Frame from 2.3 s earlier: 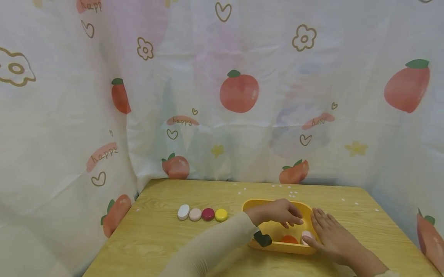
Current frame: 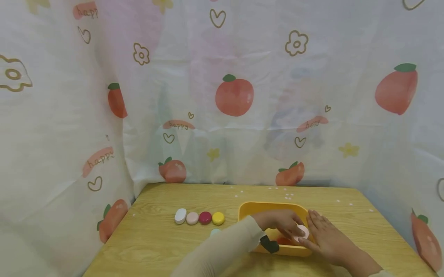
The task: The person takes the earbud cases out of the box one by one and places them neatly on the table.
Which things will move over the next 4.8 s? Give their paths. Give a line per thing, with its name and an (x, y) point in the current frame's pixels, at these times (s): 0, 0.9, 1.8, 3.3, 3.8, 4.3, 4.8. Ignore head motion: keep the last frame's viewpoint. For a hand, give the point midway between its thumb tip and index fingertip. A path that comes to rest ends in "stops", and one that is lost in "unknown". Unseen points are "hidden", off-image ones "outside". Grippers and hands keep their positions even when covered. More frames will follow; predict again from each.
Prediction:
pink oval earbud case: (302, 233) (286, 222) (265, 216) (229, 219) (218, 221) (209, 224) (203, 229)
left hand: (311, 231) (296, 220) (276, 213) (240, 215) (229, 217) (220, 218) (214, 224)

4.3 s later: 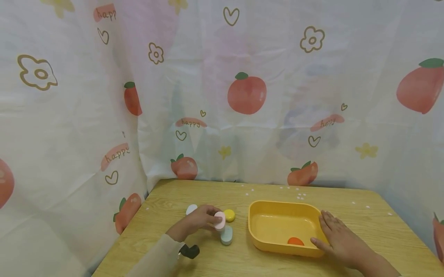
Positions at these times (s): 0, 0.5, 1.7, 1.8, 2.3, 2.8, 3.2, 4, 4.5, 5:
pink oval earbud case: (219, 221) (214, 225) (215, 232) stops
left hand: (231, 216) (225, 221) (225, 229) (225, 229) (226, 227) (228, 214) (238, 208) (263, 206) (281, 214) (292, 223)

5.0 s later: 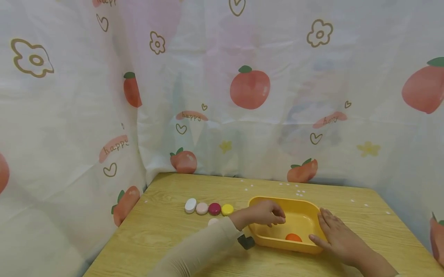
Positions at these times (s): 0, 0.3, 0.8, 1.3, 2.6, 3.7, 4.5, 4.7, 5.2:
orange round earbud case: (293, 239) (293, 239) (293, 239) (296, 238) (289, 229) (269, 221) (248, 217) (244, 216) (235, 217)
left hand: (292, 220) (297, 225) (303, 233) (305, 237) (298, 226) (277, 217) (258, 212) (253, 212) (244, 212)

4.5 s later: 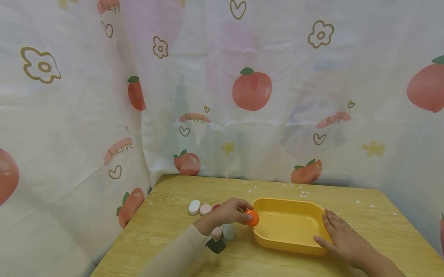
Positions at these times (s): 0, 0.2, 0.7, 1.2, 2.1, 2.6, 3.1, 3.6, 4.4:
orange round earbud case: (252, 218) (247, 218) (239, 218) (230, 220) (213, 220) (206, 222) (204, 226) stops
left hand: (261, 214) (257, 213) (248, 214) (239, 214) (223, 215) (216, 217) (213, 221) stops

